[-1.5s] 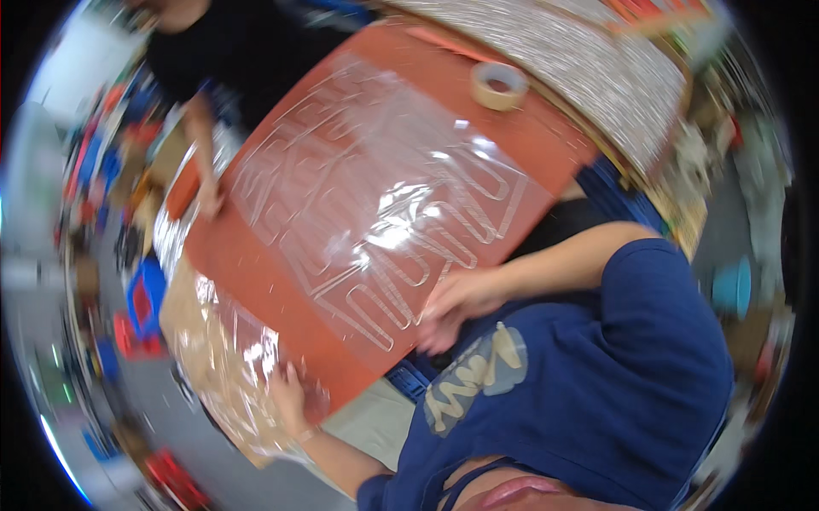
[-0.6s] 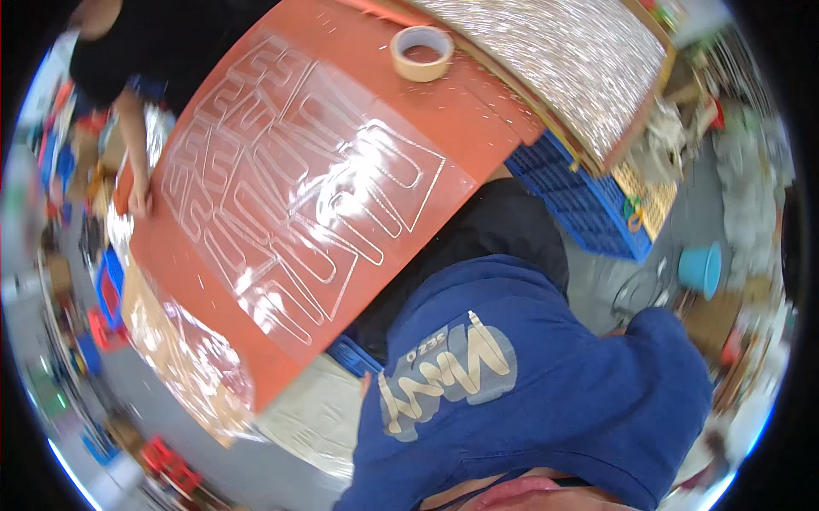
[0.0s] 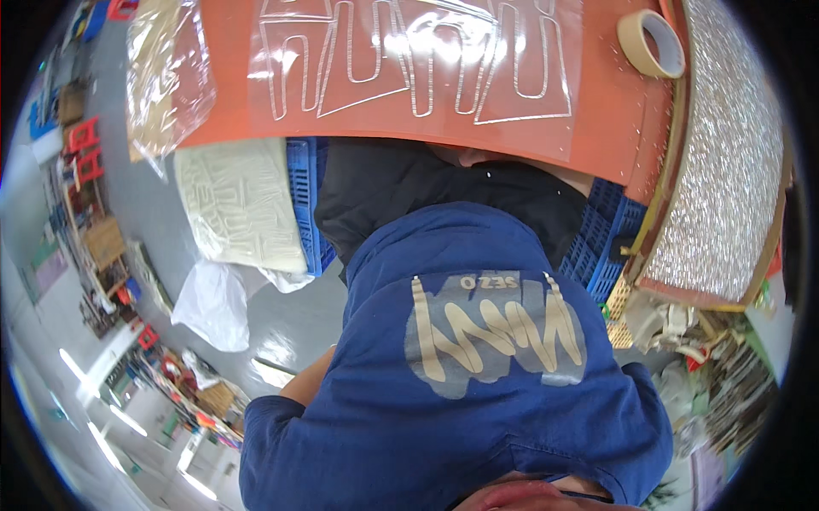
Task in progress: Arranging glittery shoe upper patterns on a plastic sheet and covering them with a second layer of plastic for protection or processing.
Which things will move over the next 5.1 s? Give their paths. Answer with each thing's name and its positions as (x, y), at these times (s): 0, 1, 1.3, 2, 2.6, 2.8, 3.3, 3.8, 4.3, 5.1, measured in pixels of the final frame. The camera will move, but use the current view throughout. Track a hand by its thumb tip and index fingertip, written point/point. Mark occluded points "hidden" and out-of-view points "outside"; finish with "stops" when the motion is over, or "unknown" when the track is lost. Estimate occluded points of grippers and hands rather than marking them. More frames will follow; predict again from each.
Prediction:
left hand: (361, 383)/(349, 376) (312, 309)/(305, 300) (409, 356)/(402, 357) (434, 329)/(431, 330) (363, 265)/(361, 259) (358, 255)/(362, 255) (370, 206)/(363, 205) (195, 43)/(238, 38) (114, 31)/(186, 2) (260, 86)/(275, 65)
right hand: (586, 290)/(584, 300) (537, 313)/(532, 317) (486, 153)/(491, 158) (438, 125)/(446, 129) (551, 206)/(545, 208) (532, 251)/(528, 246) (527, 255)/(530, 261) (595, 149)/(581, 158) (629, 0)/outside (568, 121)/(559, 104)

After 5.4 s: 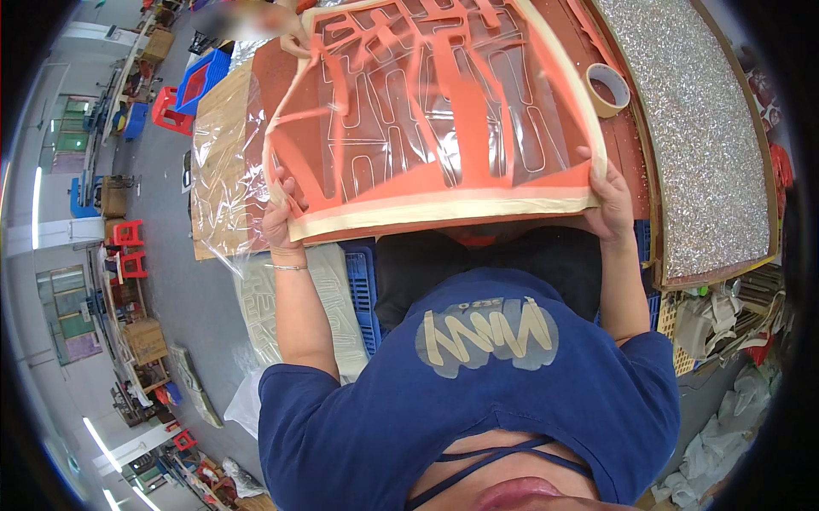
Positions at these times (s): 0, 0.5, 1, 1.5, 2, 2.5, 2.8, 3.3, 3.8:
orange cut-out stencil with taped border: (433, 102) (438, 111) (437, 121) (440, 124) (439, 117) (435, 122) (439, 118) (435, 125) (422, 125)
left hand: (288, 205)/(290, 170) (290, 224)/(290, 190) (308, 218)/(311, 201) (325, 223)/(330, 211) (324, 222)/(331, 209) (331, 223)/(336, 210) (318, 221)/(323, 206) (331, 224)/(337, 225) (321, 223)/(333, 231)
right hand: (593, 169)/(578, 150) (598, 174)/(597, 146) (588, 180)/(583, 165) (589, 181)/(589, 165) (591, 171)/(591, 151) (575, 165)/(578, 147) (595, 165)/(596, 144) (578, 185)/(573, 173) (580, 186)/(574, 173)

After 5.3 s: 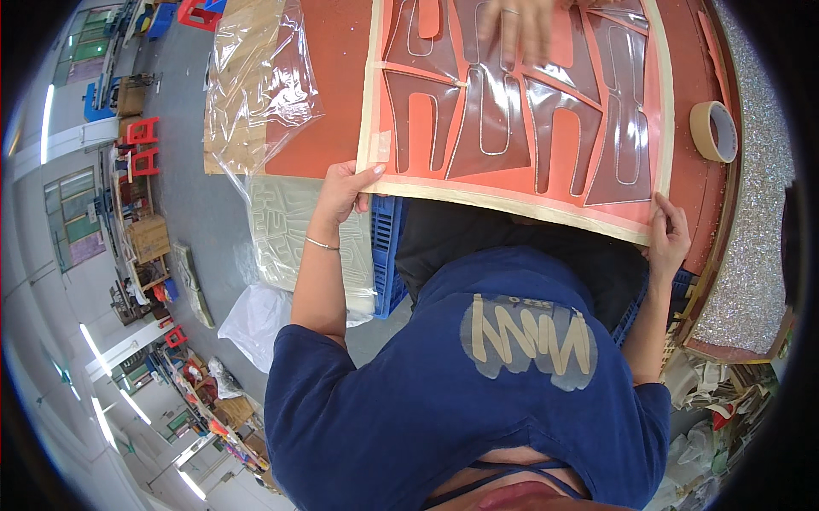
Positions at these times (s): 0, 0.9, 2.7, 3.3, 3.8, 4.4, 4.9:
orange cut-out stencil with taped border: (518, 92) (513, 94) (493, 99) (500, 97) (497, 97) (498, 96) (493, 87)
left hand: (380, 166)/(380, 176) (384, 173)/(383, 184) (331, 137)/(383, 179) (348, 135)/(383, 180) (357, 138)/(382, 184) (359, 139)/(384, 181) (339, 134)/(387, 177)
right hand: (662, 210)/(659, 194) (666, 215)/(664, 198) (449, 215)/(424, 187) (453, 215)/(435, 184) (456, 216)/(432, 187) (449, 205)/(428, 175) (452, 201)/(421, 177)

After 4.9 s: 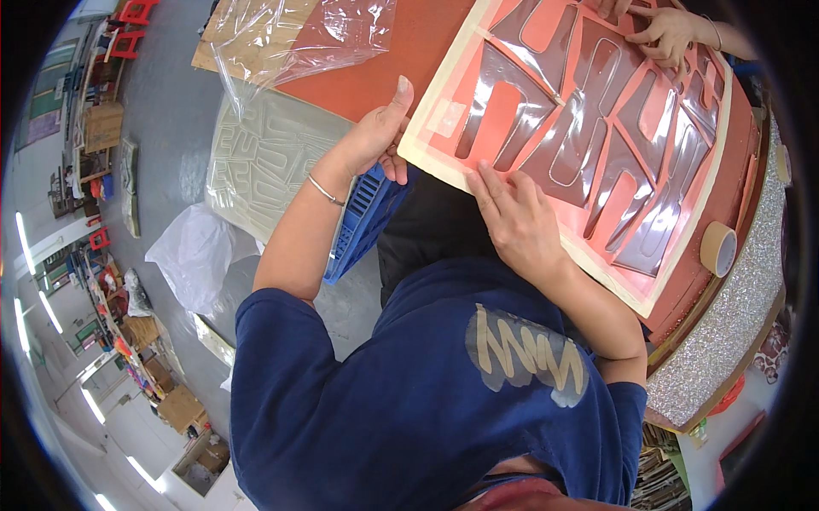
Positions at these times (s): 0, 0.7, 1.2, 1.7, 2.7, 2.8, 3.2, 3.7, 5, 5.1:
orange cut-out stencil with taped border: (595, 125) (588, 126) (593, 124) (601, 118) (618, 123) (619, 125) (619, 130) (628, 142) (628, 135) (618, 129)
left hand: (403, 80)/(424, 148) (444, 141)/(428, 155) (447, 142)/(429, 154) (419, 150)/(391, 163) (531, 189)/(550, 142) (542, 215)/(570, 181) (576, 252)/(593, 237) (575, 234)/(596, 231) (567, 231)/(598, 228) (571, 239)/(603, 238)
right hand: (496, 208)/(480, 171) (496, 207)/(486, 171) (492, 206)/(484, 170) (491, 213)/(489, 176) (596, 269)/(613, 250) (586, 272)/(609, 249) (560, 295)/(568, 275) (587, 273)/(595, 260) (685, 279)/(671, 246) (668, 269)/(657, 244)

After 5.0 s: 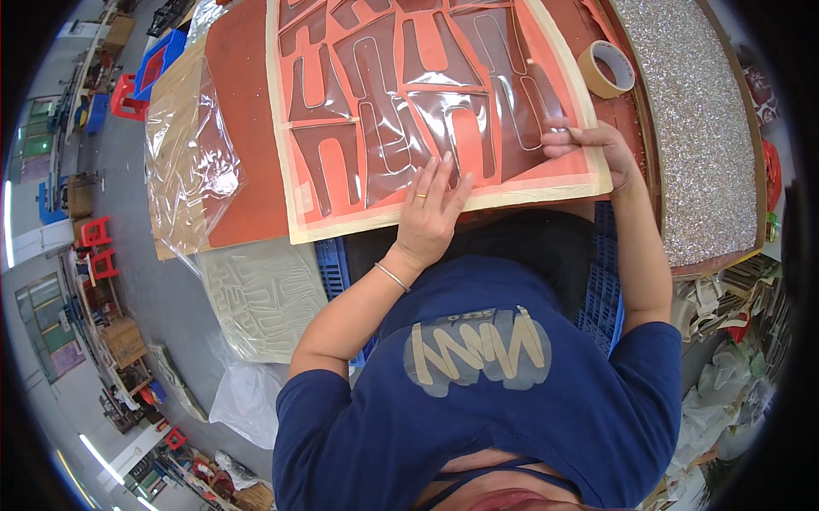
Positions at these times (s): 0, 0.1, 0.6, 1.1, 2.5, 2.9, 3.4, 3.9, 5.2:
orange cut-out stencil with taped border: (412, 89) (410, 92) (408, 96) (410, 99) (410, 106) (408, 101) (411, 95) (411, 89) (409, 69)
left hand: (446, 197)/(462, 172) (452, 199)/(471, 175) (436, 218)/(429, 184) (452, 225)/(438, 188) (450, 236)/(453, 198) (470, 237)/(467, 193) (486, 240)/(480, 190) (483, 235)/(481, 186) (475, 231)/(470, 200)
right hand: (584, 129)/(546, 120) (569, 138)/(547, 130) (576, 156)/(568, 155) (580, 173)/(573, 172) (576, 182)/(583, 160) (575, 178)/(574, 156) (529, 126)/(551, 79) (473, 141)/(460, 116) (368, 151)/(354, 115)

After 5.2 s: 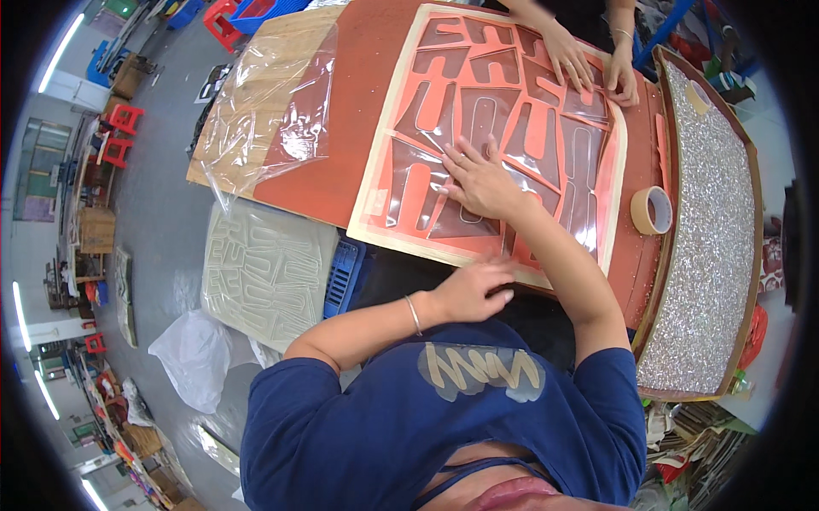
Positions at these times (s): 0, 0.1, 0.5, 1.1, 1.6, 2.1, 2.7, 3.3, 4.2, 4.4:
long orange insert strip: (663, 148) (663, 148) (663, 148) (663, 148) (664, 135) (671, 166) (557, 189) (585, 181) stops
left hand: (504, 295)/(510, 270) (484, 239)/(487, 234) (423, 164)/(400, 131) (419, 163)/(399, 131) (404, 160)/(385, 132) (364, 146)/(369, 136) (556, 173)/(567, 187) (566, 121)/(562, 122) (573, 117)/(564, 120) (574, 119)/(566, 122)
right hand: (445, 190)/(447, 154) (449, 185)/(449, 157) (462, 110)/(468, 90) (493, 122)/(502, 100) (645, 152)/(645, 155) (670, 154)/(673, 148) (552, 233)/(558, 218) (573, 226)/(580, 205) (581, 218)/(584, 203) (582, 218)/(585, 205)

